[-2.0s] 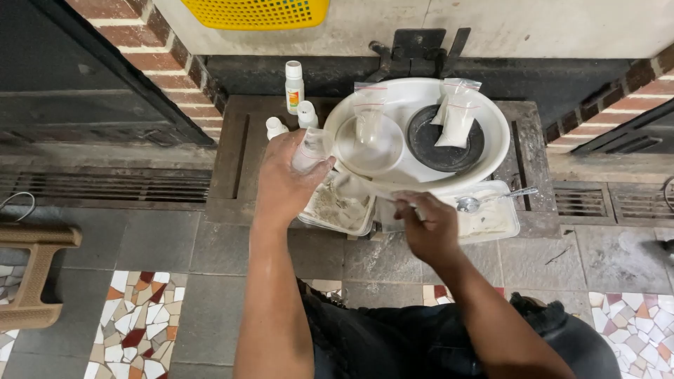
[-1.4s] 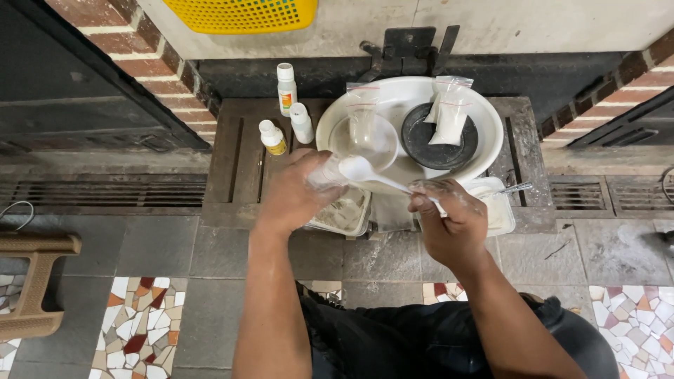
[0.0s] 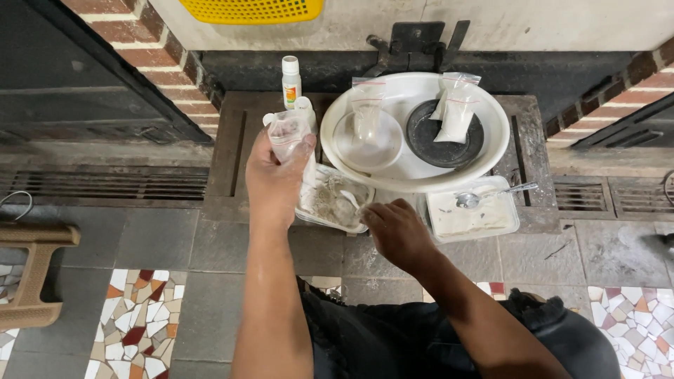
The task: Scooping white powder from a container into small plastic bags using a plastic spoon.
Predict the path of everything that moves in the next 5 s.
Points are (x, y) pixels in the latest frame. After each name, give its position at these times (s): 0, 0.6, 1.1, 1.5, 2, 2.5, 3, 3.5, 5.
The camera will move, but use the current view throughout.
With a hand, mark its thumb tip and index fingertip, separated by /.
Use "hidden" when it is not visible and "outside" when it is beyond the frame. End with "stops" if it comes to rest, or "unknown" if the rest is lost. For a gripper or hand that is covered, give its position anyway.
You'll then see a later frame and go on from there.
small clear zip bag: (288, 137) (274, 135) (271, 133) (271, 134) (271, 133) (270, 134) (269, 136) (273, 135) (297, 148)
white plastic spoon: (356, 205) (333, 201) (333, 188) (330, 184) (320, 191) (317, 208) (343, 197) (343, 193) (371, 192)
left hand: (314, 138)/(292, 124) (301, 130)/(275, 115) (297, 129)/(272, 114) (298, 129)/(273, 115) (299, 129)/(272, 115) (299, 130)/(274, 117) (299, 128)/(275, 117) (303, 131)/(277, 117) (324, 149)/(295, 132)
right hand: (370, 215)/(360, 214) (347, 213)/(348, 217) (343, 198)/(343, 205) (337, 198)/(338, 201) (322, 198)/(325, 191) (325, 214)/(324, 212) (347, 213)/(348, 208) (344, 206)/(343, 199) (380, 196)/(385, 195)

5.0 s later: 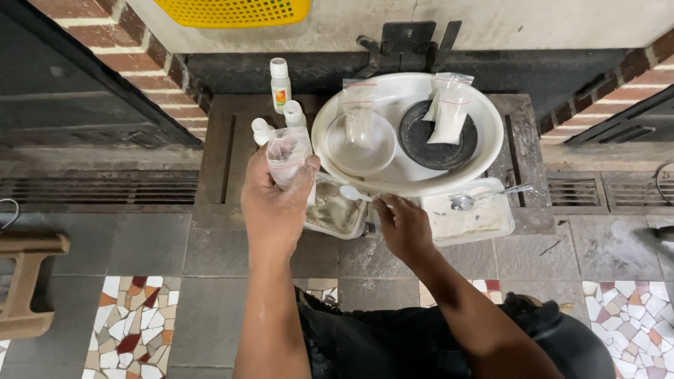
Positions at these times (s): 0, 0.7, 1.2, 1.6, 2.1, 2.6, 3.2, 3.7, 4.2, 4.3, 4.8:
small clear zip bag: (286, 158) (286, 160) (306, 167) (336, 184) (339, 187) (305, 165) stops
white plastic spoon: (365, 197) (363, 199) (398, 180) (408, 183) (387, 200) (362, 205) stops
left hand: (315, 160)/(284, 141) (314, 158)/(284, 140) (334, 176)/(304, 148) (354, 202)/(343, 165) (360, 207)/(349, 170) (328, 176)/(297, 148) (334, 179)/(306, 149) (334, 178)/(306, 148) (332, 180)/(306, 149) stops
right hand: (374, 202)/(379, 200) (378, 200)/(379, 203) (439, 179)/(427, 183) (451, 185)/(437, 190) (411, 215)/(406, 211) (373, 205)/(374, 211) (374, 203)/(372, 207) (367, 210)/(369, 207) (372, 203)/(377, 204) stops

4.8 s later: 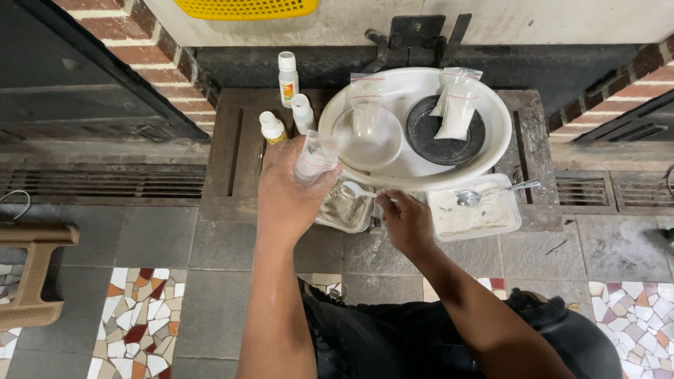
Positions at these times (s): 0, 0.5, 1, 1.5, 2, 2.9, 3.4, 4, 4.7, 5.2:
small clear zip bag: (316, 158) (315, 157) (312, 155) (308, 155) (321, 165) (333, 172) (325, 160) (326, 162) (317, 160) (323, 167)
white plastic spoon: (368, 194) (369, 193) (372, 192) (372, 194) (414, 170) (408, 179) (364, 190) (363, 193) (370, 187) (405, 161)
left hand: (337, 171)/(311, 139) (336, 171)/(313, 139) (333, 165)/(305, 137) (333, 164)/(304, 137) (338, 180)/(322, 142) (348, 188)/(340, 151) (340, 174)/(320, 141) (342, 176)/(321, 140) (331, 171)/(311, 138) (336, 181)/(322, 148)
right hand: (379, 195)/(383, 195) (377, 196)/(379, 198) (391, 192)/(386, 194) (393, 191)/(389, 194) (464, 168)/(456, 171) (443, 198)/(443, 204) (377, 195)/(380, 193) (373, 197)/(375, 195) (391, 186)/(386, 189) (450, 164)/(438, 163)

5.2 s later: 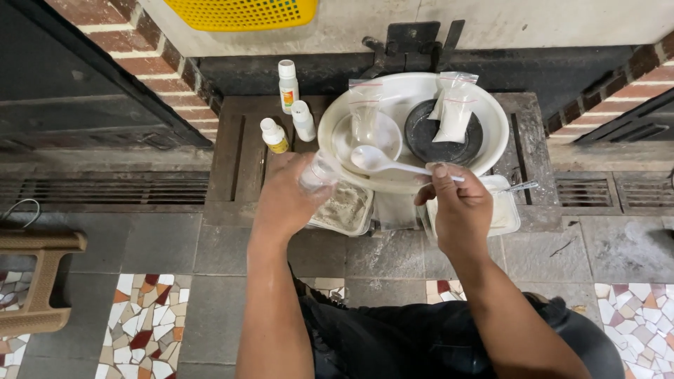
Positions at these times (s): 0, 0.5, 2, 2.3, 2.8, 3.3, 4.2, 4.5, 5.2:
small clear zip bag: (319, 173) (337, 183) (314, 167) (313, 167) (313, 166) (314, 170) (332, 181) (327, 174) (327, 177)
white plastic spoon: (399, 166) (373, 196) (367, 207) (371, 205) (372, 200) (407, 179) (397, 193) (376, 207) (365, 203)
left hand: (332, 186)/(318, 155) (354, 203)/(348, 169) (329, 180)/(310, 147) (328, 179)/(311, 148) (325, 179)/(309, 148) (329, 184)/(313, 152) (344, 200)/(338, 166) (335, 190)/(324, 159) (336, 191)/(327, 159)
right hand: (442, 168)/(431, 168) (389, 208)/(383, 207) (378, 205)/(381, 207) (383, 202)/(382, 205) (391, 197)/(388, 200) (445, 172)/(437, 177) (425, 214)/(432, 215) (394, 207)/(397, 207) (372, 208)/(376, 206)

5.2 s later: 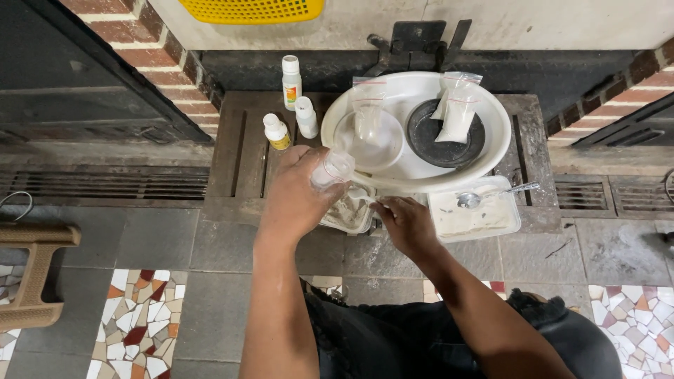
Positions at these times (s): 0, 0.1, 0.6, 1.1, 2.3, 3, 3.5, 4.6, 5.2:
small clear zip bag: (332, 171) (332, 170) (331, 170) (320, 165) (338, 178) (310, 154) (313, 155) (316, 156) (301, 149)
white plastic spoon: (366, 199) (367, 198) (368, 198) (365, 201) (370, 199) (356, 208) (356, 204) (363, 202) (362, 190)
left hand: (341, 185)/(332, 153) (341, 185)/(332, 153) (342, 185)/(333, 153) (334, 179)/(320, 146) (346, 195)/(347, 162) (320, 169)/(300, 137) (321, 168)/(304, 137) (328, 169)/(310, 138) (314, 164)/(292, 136)
right hand: (373, 204)/(378, 202) (373, 204)/(377, 203) (376, 205)/(378, 202) (374, 211)/(376, 207) (393, 222)/(388, 218) (365, 218)/(370, 216) (363, 214)/(366, 211) (367, 212)/(368, 205) (379, 217)/(377, 208)

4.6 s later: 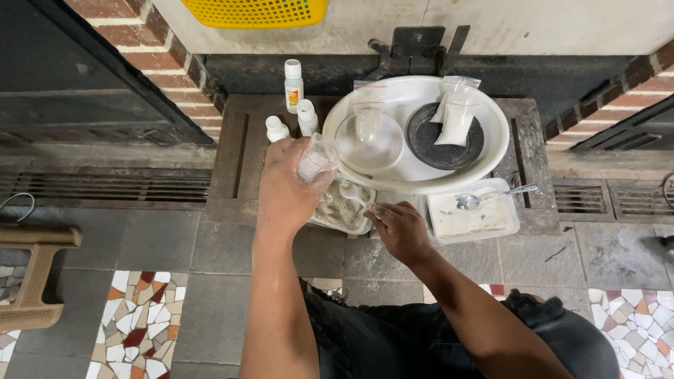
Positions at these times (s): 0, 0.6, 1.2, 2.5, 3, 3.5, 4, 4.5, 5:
small clear zip bag: (317, 159) (302, 152) (326, 171) (319, 161) (319, 162) (320, 162) (318, 163) (304, 156) (328, 173)
white plastic spoon: (362, 204) (362, 193) (379, 191) (367, 207) (369, 204) (367, 205) (363, 207) (361, 199) (376, 193)
left hand: (328, 172)/(311, 141) (315, 166)/(293, 139) (340, 188)/(333, 154) (331, 172)/(319, 141) (333, 174)/(320, 139) (333, 174)/(318, 140) (331, 174)/(317, 140) (315, 172)/(298, 143) (339, 189)/(334, 155)
right hand: (366, 214)/(368, 208) (378, 219)/(376, 210) (396, 215)/(396, 208) (373, 217)/(376, 214) (372, 214)/(376, 210) (373, 216)/(374, 214) (371, 225)/(370, 224) (377, 227)/(376, 222) (395, 224)/(394, 221)

